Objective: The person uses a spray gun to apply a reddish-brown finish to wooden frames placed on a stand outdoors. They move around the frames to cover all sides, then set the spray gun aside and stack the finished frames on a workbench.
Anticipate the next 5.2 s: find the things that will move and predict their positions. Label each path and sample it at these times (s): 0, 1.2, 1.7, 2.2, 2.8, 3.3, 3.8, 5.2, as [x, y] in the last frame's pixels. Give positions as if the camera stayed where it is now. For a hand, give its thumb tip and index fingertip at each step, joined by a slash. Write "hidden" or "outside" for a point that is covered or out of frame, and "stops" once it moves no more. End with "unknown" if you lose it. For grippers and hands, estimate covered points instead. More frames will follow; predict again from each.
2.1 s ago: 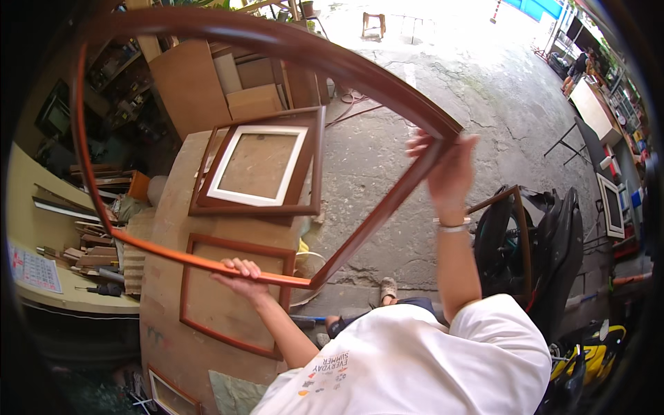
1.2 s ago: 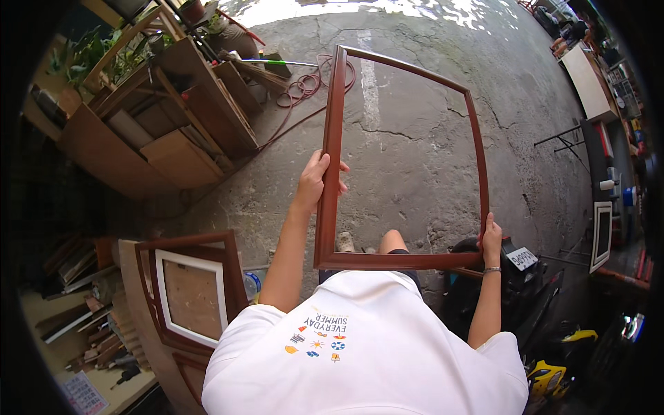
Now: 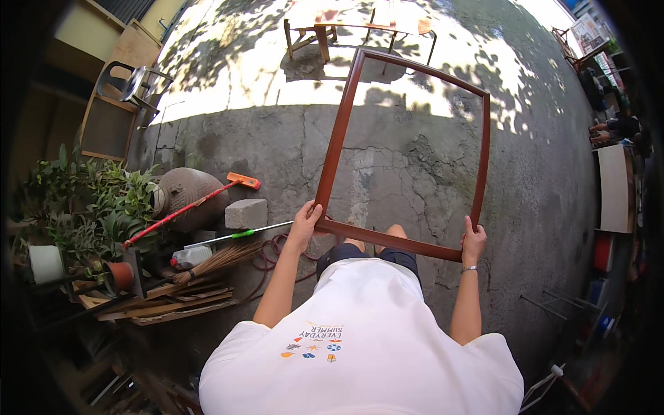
large reddish-brown wooden frame: [407, 154] [360, 16] [355, 8] stops
metal spray gun with cup: hidden hidden hidden hidden [107, 348] [118, 300] [116, 311] [520, 243]
red air hose: [275, 254] [275, 254] [275, 254] [275, 254] [275, 254] [275, 254] [187, 322] [346, 281]
left hand: [321, 203]/[323, 205] [339, 48]/[342, 52] [333, 70]/[341, 77] outside [166, 335]/[169, 329] [133, 321]/[130, 321] [131, 328]/[133, 328] [425, 263]/[423, 255]
right hand: [468, 216]/[468, 229] [410, 16]/[415, 20] [371, 88]/[373, 91] [326, 138]/[333, 138] [252, 222]/[258, 222] [294, 268]/[302, 265] [286, 314]/[291, 310] [430, 206]/[442, 201]

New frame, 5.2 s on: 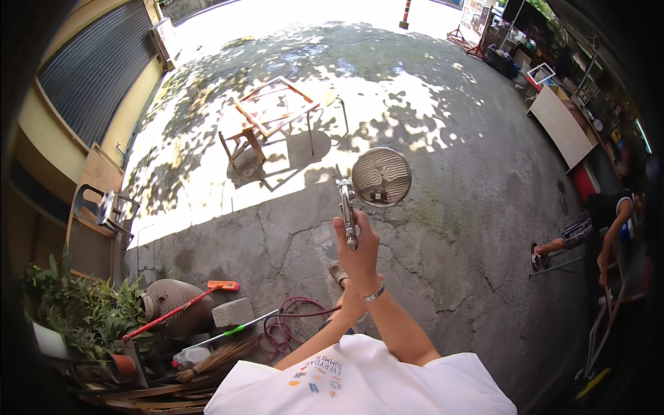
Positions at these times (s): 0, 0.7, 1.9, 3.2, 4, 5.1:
metal spray gun with cup: [367, 187] [364, 43] [314, 86] [315, 83] [288, 106] [314, 72]
red air hose: [306, 313] [357, 175] [304, 149] [306, 140] [273, 159] [308, 126]
left hand: [378, 280]/[376, 275] [293, 227]/[288, 234] [254, 176]/[249, 179] [264, 165]/[259, 169] [231, 176]/[226, 182] [269, 158]/[264, 162]
right hand: [336, 220]/[348, 215] [396, 85]/[398, 95] [327, 116]/[330, 121] [332, 107]/[335, 112] [292, 133]/[296, 136] [337, 89]/[340, 95]

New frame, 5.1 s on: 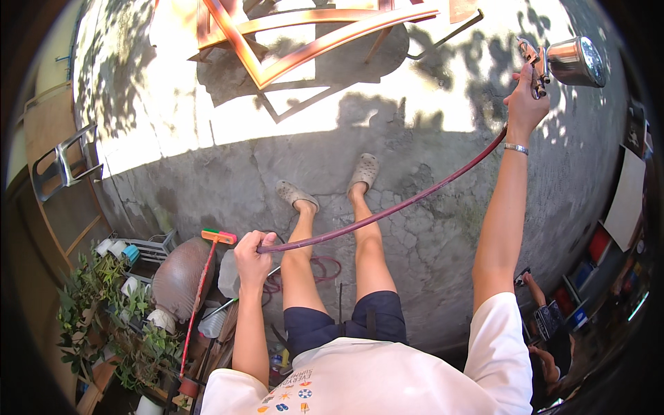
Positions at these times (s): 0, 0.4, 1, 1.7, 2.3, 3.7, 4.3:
metal spray gun with cup: [557, 65] [427, 93] [341, 108] [569, 22] [324, 51] [485, 77] [303, 132]
red air hose: [392, 210] [302, 269] [254, 289] [405, 200] [234, 280] [292, 230] [234, 271]
left hand: [274, 233]/[264, 243] [215, 236]/[211, 246] [194, 240]/[190, 249] [268, 197]/[254, 206] [180, 211]/[176, 222] [186, 171]/[180, 183] [175, 191]/[167, 198]
right hand: [523, 64]/[514, 74] [387, 130]/[391, 136] [309, 157]/[323, 161] [539, 30]/[536, 48] [292, 114]/[311, 123] [449, 92]/[441, 105] [294, 175]/[305, 172]

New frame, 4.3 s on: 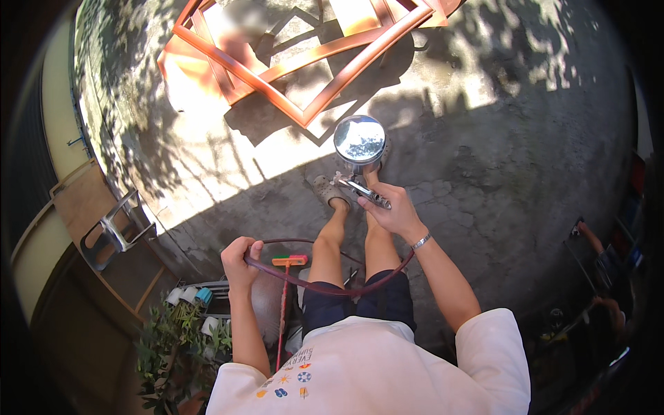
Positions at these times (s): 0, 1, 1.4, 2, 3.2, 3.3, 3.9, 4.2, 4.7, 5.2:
metal spray gun with cup: [359, 161] [414, 57] [318, 104] hidden outside outside outside [181, 14] outside hidden
red air hose: [332, 290] [335, 283] [262, 301] [179, 110] [174, 94] [177, 84] [159, 102] [126, 166] [136, 103] [173, 46]
left hand: [262, 239]/[253, 246] [252, 236]/[246, 243] [199, 242]/[201, 250] [142, 179]/[128, 192] [130, 159]/[118, 180] [133, 155]/[120, 176] [127, 152]/[118, 174] [117, 167]/[112, 190] [123, 157]/[116, 180] [135, 142]/[126, 164]
right hand: [362, 200]/[370, 194] [401, 110]/[411, 119] [304, 173]/[318, 178] unknown

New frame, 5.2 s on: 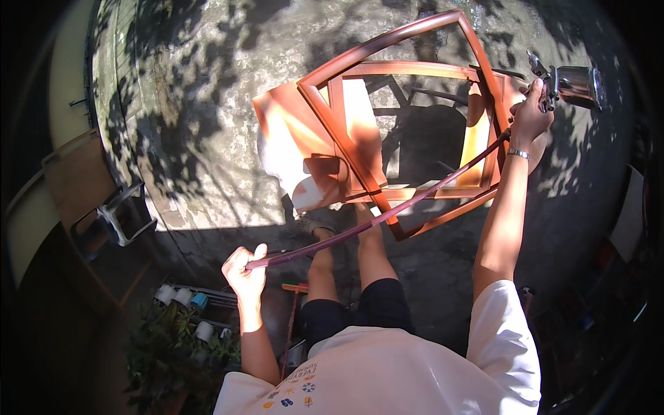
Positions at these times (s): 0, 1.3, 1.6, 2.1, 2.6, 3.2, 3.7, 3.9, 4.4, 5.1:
metal spray gun with cup: [563, 86] [550, 40] [569, 130] [336, 232] [290, 237] [371, 325] [306, 236] [269, 185] [297, 202] [366, 309]
red air hose: [389, 214] [396, 223] [351, 234] [168, 219] [147, 217] [249, 263] [157, 192] [128, 168] [141, 175] [246, 239]
left hand: [264, 245]/[250, 266] [264, 250]/[249, 268] [217, 232]/[208, 250] [103, 152]/[104, 166] [114, 119]/[100, 127] [199, 186]/[178, 180] [121, 96]/[105, 107] [94, 72]/[82, 87] [114, 87]/[96, 95] [179, 159]/[152, 157]
right hand: [536, 79]/[524, 84] [518, 47]/[515, 62] [533, 120]/[515, 121] [280, 211]/[282, 203] [249, 224]/[250, 225] [359, 306]/[356, 297] [271, 214]/[271, 215] [228, 170]/[232, 172] [260, 184]/[261, 186] [361, 288]/[359, 280]

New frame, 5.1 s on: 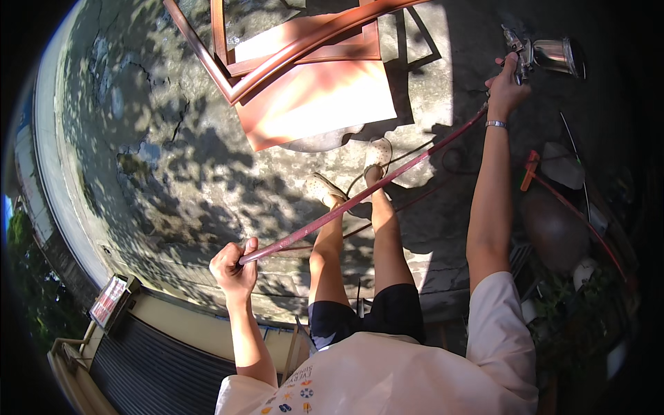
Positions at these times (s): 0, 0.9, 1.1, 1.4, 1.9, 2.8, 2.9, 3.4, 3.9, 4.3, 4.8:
metal spray gun with cup: [542, 57] [252, 173] [278, 137] [442, 58] [552, 36] [217, 142] [222, 117] outside [542, 3] [328, 60] [252, 50]
red air hose: [373, 189] [243, 311] [247, 307] [293, 267] [372, 190] [216, 317] [216, 317] [304, 255] [341, 190] [227, 279] [190, 285]
left hand: [252, 238]/[237, 265] [176, 296]/[182, 310] [181, 287]/[185, 302] [200, 257]/[196, 281] [244, 222]/[225, 252] [165, 259]/[169, 279] [167, 257]/[171, 277] [197, 221]/[185, 248] [207, 188]/[188, 220] [166, 202]/[159, 227] [146, 208]/[143, 232]
right hand: [507, 53]/[500, 57] [245, 216]/[250, 208] [263, 188]/[272, 184] [403, 100]/[405, 103] [520, 36]/[513, 49] [219, 205]/[222, 194] [222, 183]/[230, 174] [442, 26]/[446, 40] [516, 16]/[517, 38] [301, 127]/[315, 131] [236, 118]/[255, 115]

